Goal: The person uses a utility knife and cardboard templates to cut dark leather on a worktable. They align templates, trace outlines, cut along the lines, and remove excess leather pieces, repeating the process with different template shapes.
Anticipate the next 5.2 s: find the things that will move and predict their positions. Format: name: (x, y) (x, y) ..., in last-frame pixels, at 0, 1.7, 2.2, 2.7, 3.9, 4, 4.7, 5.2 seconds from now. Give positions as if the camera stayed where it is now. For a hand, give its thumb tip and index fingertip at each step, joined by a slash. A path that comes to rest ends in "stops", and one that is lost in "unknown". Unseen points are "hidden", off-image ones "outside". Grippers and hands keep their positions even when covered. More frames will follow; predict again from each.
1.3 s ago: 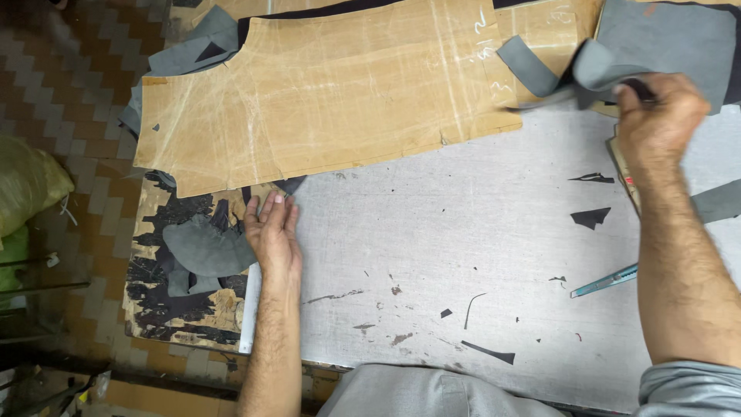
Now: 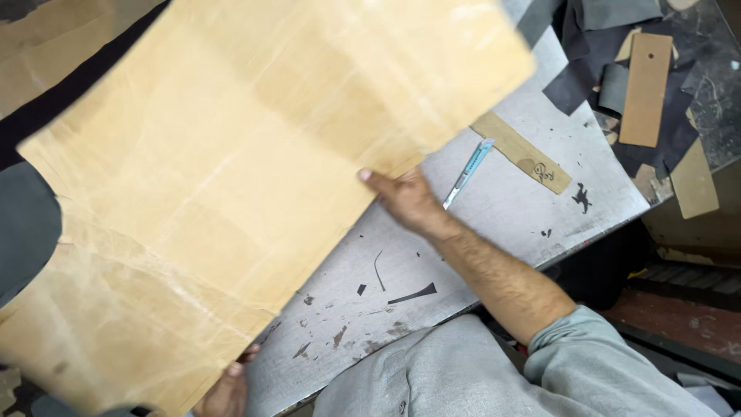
tan cardboard template with white chalk lines: (201, 44) (201, 44) (201, 44) (153, 95) (262, 136) (279, 146) (333, 176) (331, 173)
long grey leather strip with dark underside: hidden (377, 42) (377, 42) (377, 42) (377, 42) (377, 42) (377, 42) (571, 145)
dark leather band on a cardboard strip: hidden (122, 181) (122, 181) (121, 169) (140, 179) (137, 180) (135, 185) (124, 209)
left hand: (237, 361)/(212, 329) (342, 303)/(322, 278) (177, 250)/(108, 242) (147, 242)/(66, 222) (136, 256)/(65, 232) (132, 256)/(61, 229) (140, 263)/(74, 245) (278, 274)/(247, 270)
right hand: (364, 173)/(359, 153) (567, 109)/(581, 91) (282, 91)/(283, 95) (259, 84)/(276, 76) (349, 190)/(346, 191) (369, 199)/(366, 201) (451, 248)/(463, 260) (593, 156)/(590, 136)

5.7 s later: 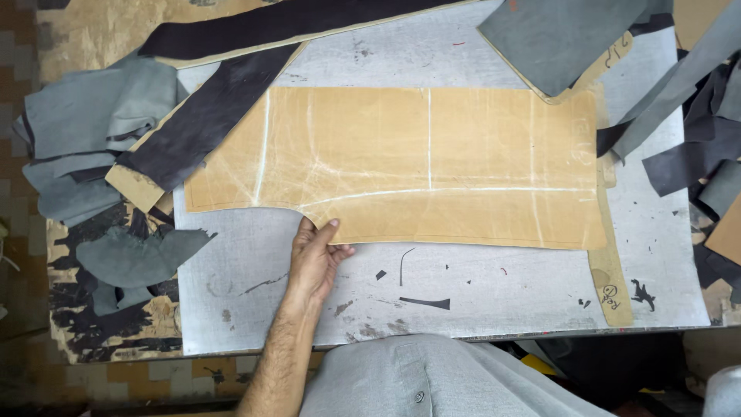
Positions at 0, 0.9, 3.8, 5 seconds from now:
tan cardboard template with white chalk lines: (399, 164) (433, 220) (327, 146) (353, 148)
long grey leather strip with dark underside: (666, 98) hidden (614, 131) (614, 131)
left hand: (336, 221)/(331, 216) (342, 299)/(328, 277) (281, 179)/(264, 166) (287, 175)/(255, 136)
right hand: (665, 75)/(703, 36) (602, 229)/(602, 227) outside (415, 311)/(419, 314)

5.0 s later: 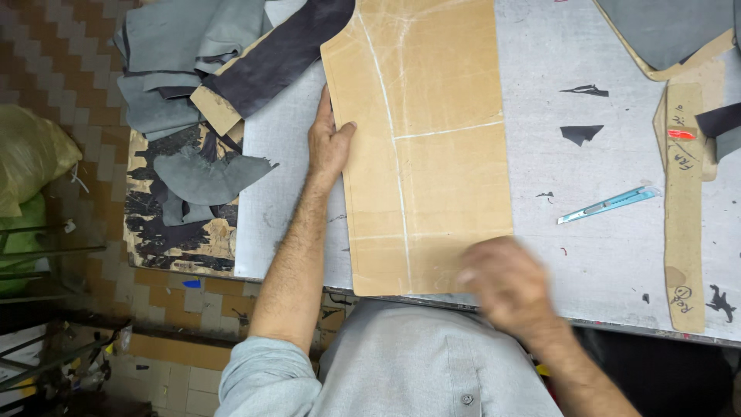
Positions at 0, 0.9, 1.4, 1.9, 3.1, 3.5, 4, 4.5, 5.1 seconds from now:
tan cardboard template with white chalk lines: (423, 104) (422, 109) (424, 107) (423, 105) (422, 105) (422, 102) (425, 105) (432, 75) (442, 80)
left hand: (353, 121)/(329, 75) (339, 118)/(323, 85) (339, 122)/(324, 89) (341, 119)/(323, 88) (342, 120)/(326, 89) (345, 128)/(322, 98) (363, 207)/(344, 176) (356, 183)/(343, 144) (358, 173)/(351, 133)
right hand: (469, 271)/(471, 276) outside/(251, 392) (267, 414)/(260, 389) (268, 399)/(264, 376) (268, 390)/(254, 366) (368, 288)/(363, 262) (523, 219)/(533, 202) (496, 233)/(508, 216) outside

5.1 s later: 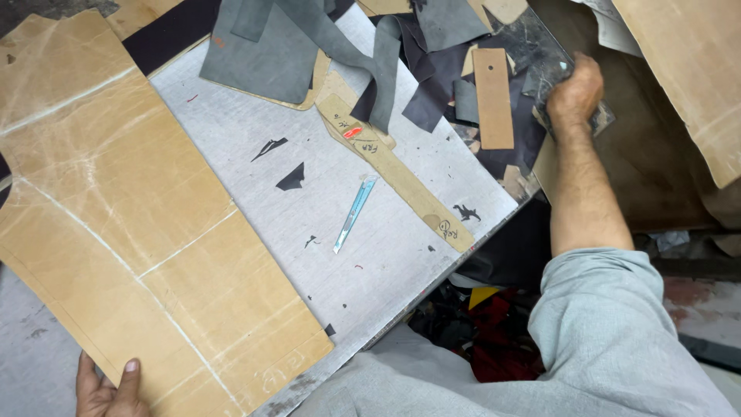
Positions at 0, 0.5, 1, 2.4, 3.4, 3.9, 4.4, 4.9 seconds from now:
tan cardboard template with white chalk lines: (145, 220) (143, 242) (133, 254) (98, 262) stops
left hand: (137, 360)/(94, 334) (136, 354)/(93, 337) (145, 353)/(78, 346) (163, 348)/(96, 336) stops

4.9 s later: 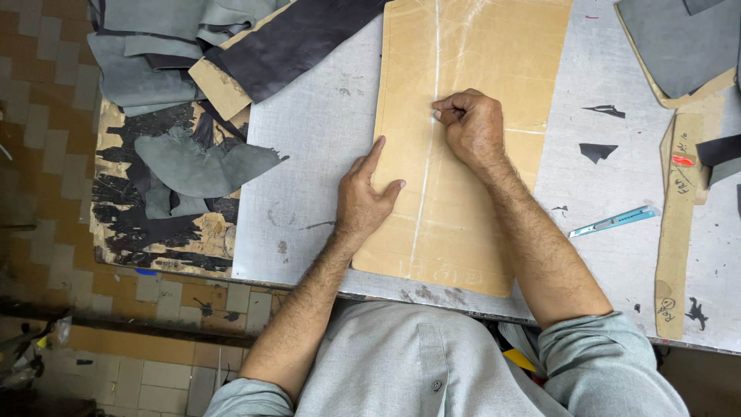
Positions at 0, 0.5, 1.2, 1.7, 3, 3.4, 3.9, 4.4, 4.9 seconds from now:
tan cardboard template with white chalk lines: (468, 86) (468, 86) (468, 86) (468, 86) (604, 30) outside outside (432, 27) (432, 27)
dark leather band on a cardboard strip: (293, 46) (293, 46) (293, 46) (293, 46) (308, 23) outside outside outside outside
small piece of pale chalk: (437, 114) (435, 125) (488, 137) (607, 155) hidden hidden (604, 154) stops
curved grey leather scrap: (204, 164) (204, 164) (204, 164) (204, 164) (204, 164) (204, 164) (204, 164) (209, 164) (174, 161)
stack of grey leather pieces: (162, 44) (162, 44) (162, 44) (162, 44) (162, 44) outside (199, 24) (186, 50) (186, 50)
left hand: (402, 185)/(381, 136) (402, 184)/(381, 136) (403, 184)/(381, 137) (402, 184)/(381, 137) (241, 68)/(185, 59) (223, 4)/outside outside (215, 195)/(185, 160) (218, 150)/(215, 134)
right hand: (438, 113)/(437, 109) (437, 121)/(435, 120) (490, 138)/(489, 134) (602, 170)/(611, 158) (656, 129)/(661, 133) (634, 96)/(665, 62) (566, 23)/(562, 14) (461, 184)/(463, 176) (455, 264)/(469, 231)

